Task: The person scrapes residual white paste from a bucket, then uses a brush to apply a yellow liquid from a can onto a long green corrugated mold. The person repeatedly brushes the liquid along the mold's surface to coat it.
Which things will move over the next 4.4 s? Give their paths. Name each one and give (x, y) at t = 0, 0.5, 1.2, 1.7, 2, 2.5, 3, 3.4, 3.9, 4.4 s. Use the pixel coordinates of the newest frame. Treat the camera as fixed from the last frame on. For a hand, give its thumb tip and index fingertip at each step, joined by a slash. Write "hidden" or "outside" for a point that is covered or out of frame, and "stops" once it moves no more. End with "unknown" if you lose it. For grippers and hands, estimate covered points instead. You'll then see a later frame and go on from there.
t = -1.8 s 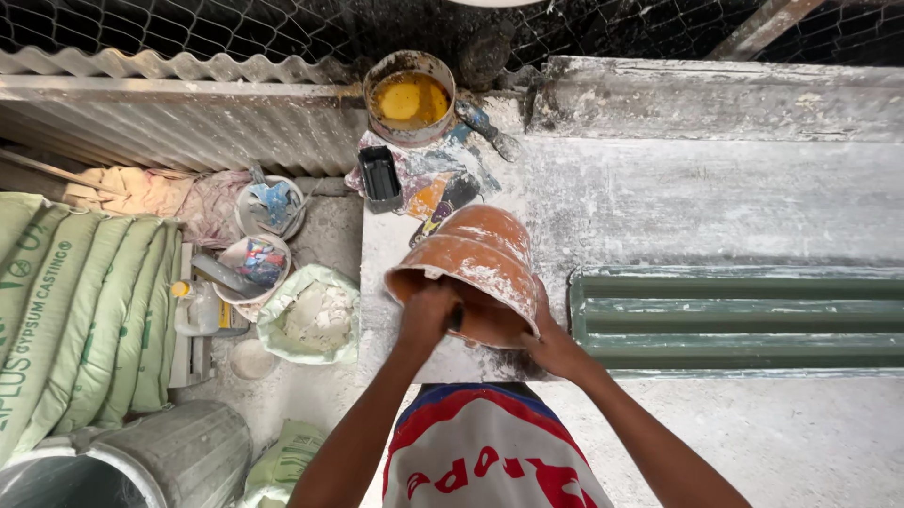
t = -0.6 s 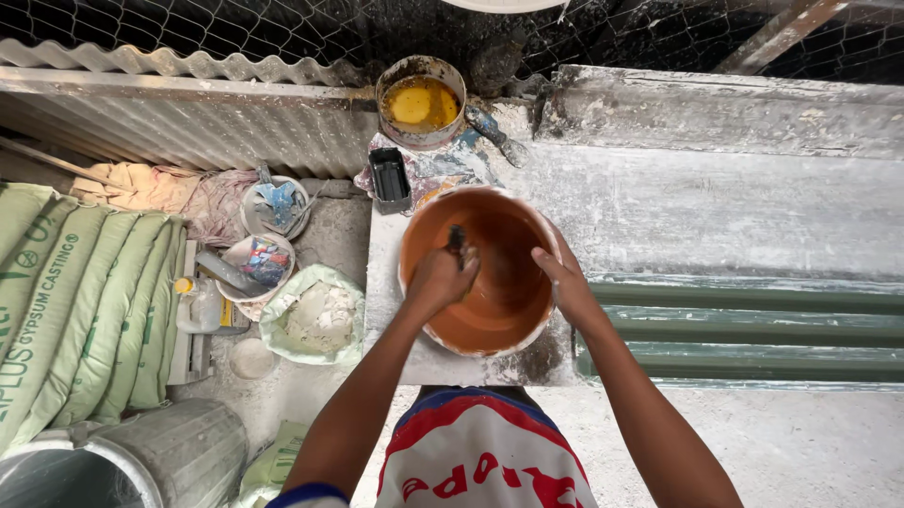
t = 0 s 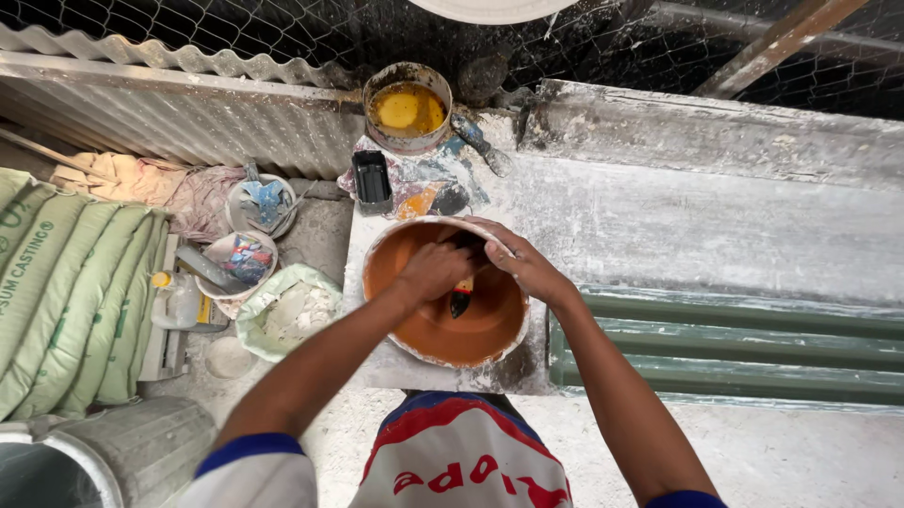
orange plastic bucket: (446, 292) (435, 293) (441, 303) (437, 303) (434, 294) (427, 268) (476, 277) (470, 287) (462, 296) (439, 282)
paintbrush with black-tipped handle: (463, 285) (465, 270) (471, 285) (448, 285) (419, 284) (418, 239) (349, 153) (395, 88) (410, 100) (423, 101)
left hand: (461, 276)/(471, 274) (449, 272)/(443, 271) (450, 281)/(449, 270) (455, 290)/(445, 279) (409, 276)/(410, 260) (422, 248)/(421, 222) (367, 151)/(371, 125) (407, 84)/(402, 85) (416, 102)/(407, 80) (423, 110)/(437, 90)
right hand: (483, 245)/(465, 223) (454, 239)/(433, 224) (443, 250)/(420, 239) (426, 265)/(397, 255) (435, 235)/(414, 218) (472, 216)/(456, 201) (546, 267)/(554, 265) (547, 289)/(545, 288) (536, 296)/(542, 305) (499, 251)/(501, 249)

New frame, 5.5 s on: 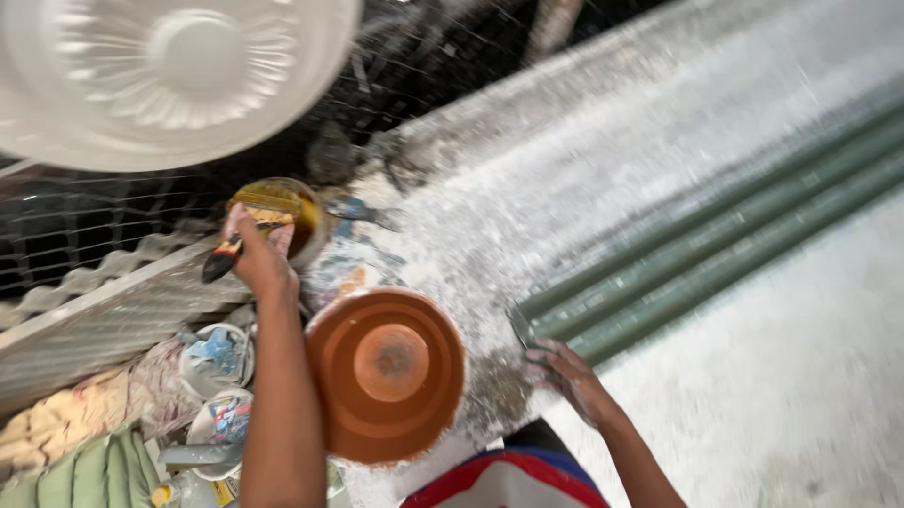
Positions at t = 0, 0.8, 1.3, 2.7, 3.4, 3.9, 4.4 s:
paintbrush with black-tipped handle: (251, 229) (815, 269) outside outside outside outside outside
left hand: (247, 215)/(246, 206) (813, 282)/(846, 271) outside outside outside outside outside
right hand: (551, 351)/(537, 340) (759, 398)/(727, 382) (881, 364)/(844, 352) outside outside outside outside

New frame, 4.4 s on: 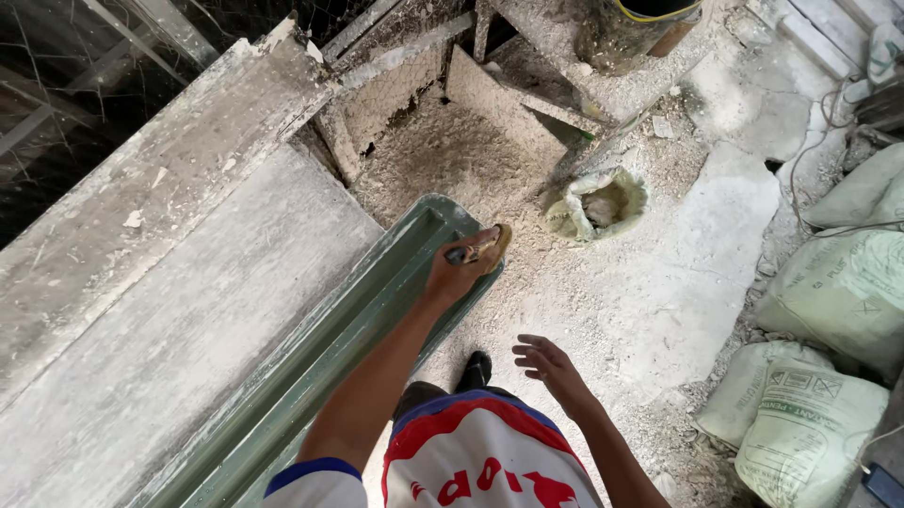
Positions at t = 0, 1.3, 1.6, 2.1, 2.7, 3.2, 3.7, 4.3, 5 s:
paintbrush with black-tipped handle: (480, 248) (313, 423) outside outside outside outside outside outside outside
left hand: (495, 251)/(493, 232) (322, 431)/(324, 406) outside/(234, 499) outside outside outside outside outside outside
right hand: (530, 350)/(519, 339) (380, 472)/(379, 448) outside outside outside outside outside outside outside

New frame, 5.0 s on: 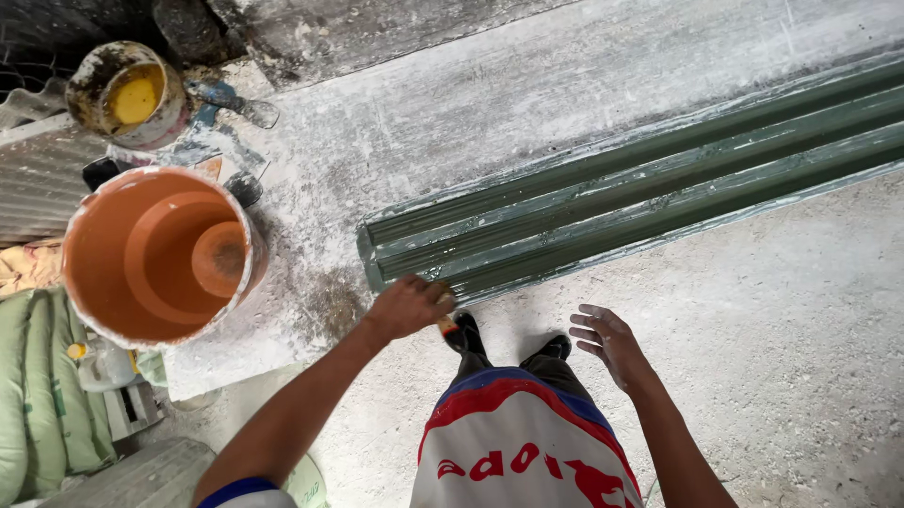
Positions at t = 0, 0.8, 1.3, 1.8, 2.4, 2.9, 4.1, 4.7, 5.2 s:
paintbrush with black-tipped handle: (439, 313) (624, 241) (766, 184) outside outside outside outside outside outside
left hand: (435, 308)/(449, 301) (625, 251)/(640, 232) (759, 198)/(778, 181) outside outside outside outside outside outside
right hand: (592, 316)/(581, 309) (719, 319)/(698, 310) (855, 298)/(827, 288) outside outside outside outside outside outside

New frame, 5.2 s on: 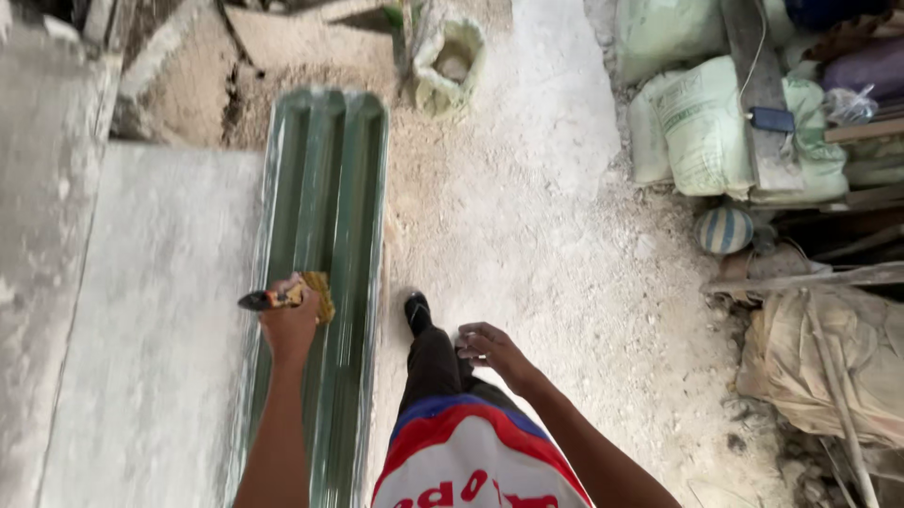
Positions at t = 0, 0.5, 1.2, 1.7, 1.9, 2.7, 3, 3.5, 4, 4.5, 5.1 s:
paintbrush with black-tipped handle: (292, 298) (330, 449) outside outside outside outside outside outside outside outside outside
left hand: (312, 289)/(301, 285) (341, 447)/(329, 435) outside outside outside outside outside outside outside outside outside
right hand: (474, 341)/(462, 336) (484, 504)/(471, 487) outside outside outside outside outside outside outside outside outside

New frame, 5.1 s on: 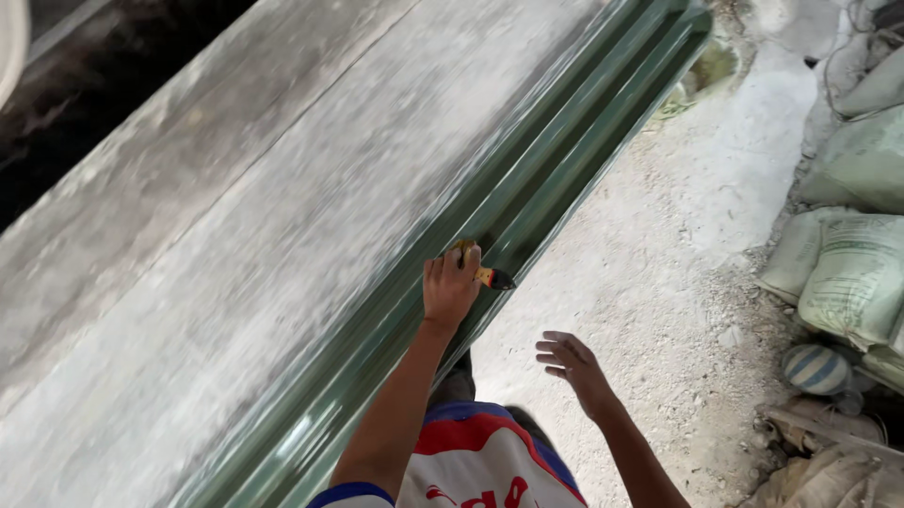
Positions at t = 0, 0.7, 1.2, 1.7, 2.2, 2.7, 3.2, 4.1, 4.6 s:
paintbrush with black-tipped handle: (480, 271) (598, 128) (616, 50) (627, 38) (617, 36) (549, 88) (489, 172) (305, 402) outside
left hand: (473, 275)/(477, 247) (589, 137)/(597, 102) (623, 52)/(623, 43) (635, 47)/(637, 27) (625, 35)/(628, 22) (562, 90)/(545, 95) (496, 177)/(491, 164) (316, 406)/(309, 384) outside
right hand: (557, 343)/(546, 336) (634, 191)/(619, 193) (656, 180)/(640, 186) (668, 171)/(653, 174) (671, 181)/(654, 185) (661, 184)/(644, 187) (601, 240)/(586, 239) outside outside

